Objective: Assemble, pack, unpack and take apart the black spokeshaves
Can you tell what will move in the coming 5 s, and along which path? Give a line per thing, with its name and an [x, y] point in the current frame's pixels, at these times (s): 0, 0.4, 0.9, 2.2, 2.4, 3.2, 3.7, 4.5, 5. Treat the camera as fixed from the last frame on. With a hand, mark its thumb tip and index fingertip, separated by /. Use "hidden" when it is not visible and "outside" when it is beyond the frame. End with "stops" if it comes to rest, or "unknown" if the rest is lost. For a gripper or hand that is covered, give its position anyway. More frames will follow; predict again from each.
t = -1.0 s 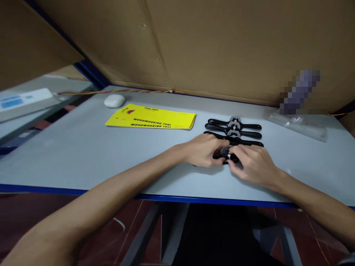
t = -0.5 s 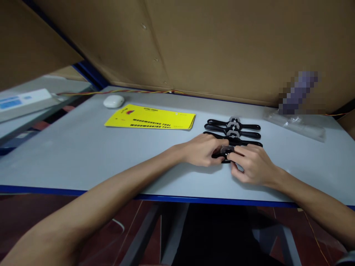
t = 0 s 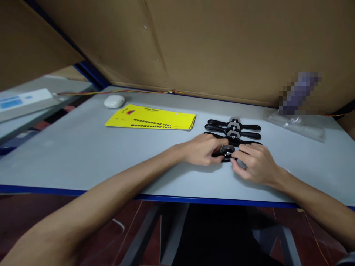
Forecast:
silver thumb screw: [228, 154] [228, 154] [227, 154] [228, 157] [229, 156] [255, 145] [271, 139] stops
black cap plate: [226, 153] [226, 153] [226, 153] [225, 153] [225, 153] [228, 152] [233, 149] [271, 121] [271, 128]
steel spokeshave blade: [228, 149] [228, 148] [227, 149] [227, 148] [227, 148] [228, 148] [233, 146] [269, 124] hidden
left hand: [221, 158]/[219, 154] [221, 158]/[219, 155] [222, 158]/[219, 154] [221, 159]/[219, 155] [221, 158]/[219, 154] [221, 155]/[217, 155] [226, 152]/[220, 153] [221, 139]/[227, 136] [218, 136]/[220, 136]
right hand: [234, 157]/[234, 160] [229, 161]/[224, 156] [233, 158]/[235, 162] [232, 157]/[228, 156] [233, 155]/[228, 154] [269, 132]/[273, 137] [233, 152]/[227, 139] [273, 123]/[270, 117] [275, 125]/[275, 121]

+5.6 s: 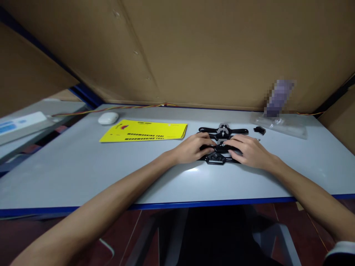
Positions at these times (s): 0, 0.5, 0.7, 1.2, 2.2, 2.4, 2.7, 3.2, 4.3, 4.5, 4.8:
black spokeshave: [221, 148] [222, 153] [221, 153] [225, 157] [225, 155] stops
black cap plate: [221, 147] [222, 150] [223, 152] [224, 155] [225, 154] stops
steel spokeshave blade: [221, 143] hidden hidden hidden [226, 148] stops
right hand: [230, 149]/[222, 145] [228, 152]/[220, 153] [229, 151]/[219, 154] [230, 152]/[225, 158] [230, 152]/[224, 150] [231, 148]/[229, 149] [235, 151]/[228, 152] [232, 158]/[227, 161] [232, 153]/[225, 152] [230, 157]/[223, 155] [232, 155]/[232, 159]

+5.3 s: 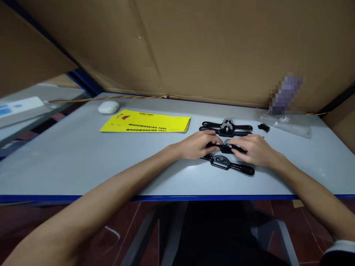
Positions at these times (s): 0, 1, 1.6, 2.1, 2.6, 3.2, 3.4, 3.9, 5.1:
silver thumb screw: [229, 146] hidden [229, 145] [234, 140] [238, 134] [260, 132] [261, 133] hidden [261, 137]
black cap plate: [227, 147] [226, 147] [228, 146] [226, 146] [229, 146] [230, 144] [229, 144] [235, 143] [265, 121]
steel spokeshave blade: [228, 142] [229, 142] [229, 141] [228, 141] [230, 141] [232, 141] [231, 141] [239, 143] [264, 128]
left hand: [219, 147]/[222, 147] [219, 147]/[222, 147] [219, 147]/[222, 146] [218, 147]/[221, 147] [222, 148]/[222, 145] [230, 148]/[224, 144] [230, 147]/[227, 143] [231, 147]/[227, 146] [227, 141]/[228, 128]
right hand: [234, 148]/[227, 146] [230, 154]/[229, 156] [235, 147]/[233, 150] [232, 149]/[225, 149] [242, 136]/[238, 137] [262, 128]/[261, 131] [262, 129]/[264, 134] [236, 148]/[232, 145] [267, 124]/[269, 128]

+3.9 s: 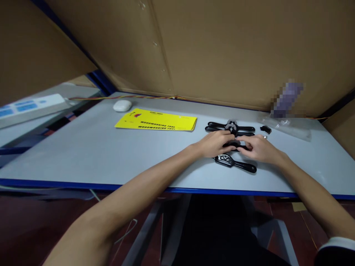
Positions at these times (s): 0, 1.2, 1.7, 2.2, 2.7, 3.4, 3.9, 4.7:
black cap plate: [237, 143] [266, 124] [268, 123] [269, 122] hidden hidden hidden hidden
steel spokeshave blade: [242, 143] [266, 130] [261, 128] [260, 132] stops
left hand: [233, 146]/[230, 146] [230, 141]/[231, 129] stops
right hand: [238, 147]/[235, 144] [268, 126]/[270, 130] [263, 128]/[262, 133] [271, 120]/[269, 125] [269, 129]/[265, 125] [263, 132]/[264, 131] [263, 130]/[264, 129] [262, 129]/[262, 125]

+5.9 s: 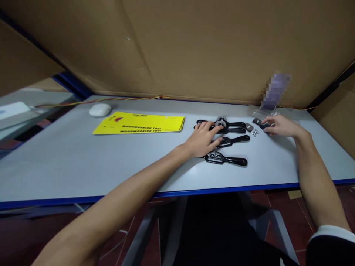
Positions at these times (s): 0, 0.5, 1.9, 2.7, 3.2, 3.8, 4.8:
black spokeshave: [222, 129] [222, 129] [222, 129] [215, 127] [214, 126] [214, 126] [216, 128]
steel spokeshave blade: [257, 121] [257, 121] [257, 121] [249, 124] stops
left hand: [222, 138]/[223, 128] [222, 138]/[223, 128] [221, 138]/[222, 127] [222, 138]/[218, 123] [222, 138]/[218, 123] [222, 138]/[218, 123] [221, 137]/[220, 125]
right hand: [263, 130]/[260, 126] [266, 128]/[263, 127] [252, 126]/[250, 118] [243, 126]/[242, 119] [241, 132]/[238, 127] [244, 128]/[243, 125] [246, 123]/[244, 119]

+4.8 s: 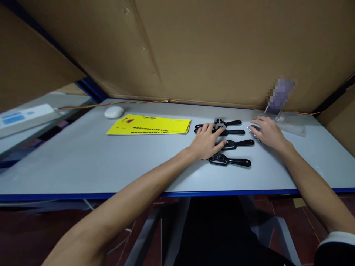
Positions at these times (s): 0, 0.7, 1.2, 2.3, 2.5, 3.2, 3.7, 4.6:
black spokeshave: [220, 132] [227, 136] [226, 139] [227, 139] stops
left hand: [225, 141]/[224, 128] [226, 141]/[226, 131] [223, 139]/[224, 137] [224, 138]/[225, 138] [224, 138]/[228, 134] [225, 140]/[225, 140] stops
right hand: [250, 127]/[248, 123] [231, 138]/[233, 138] [229, 139]/[234, 142] [233, 140]/[229, 141] [231, 136]/[229, 136] [231, 140]/[228, 138] [231, 141]/[229, 137] [226, 140]/[232, 140]

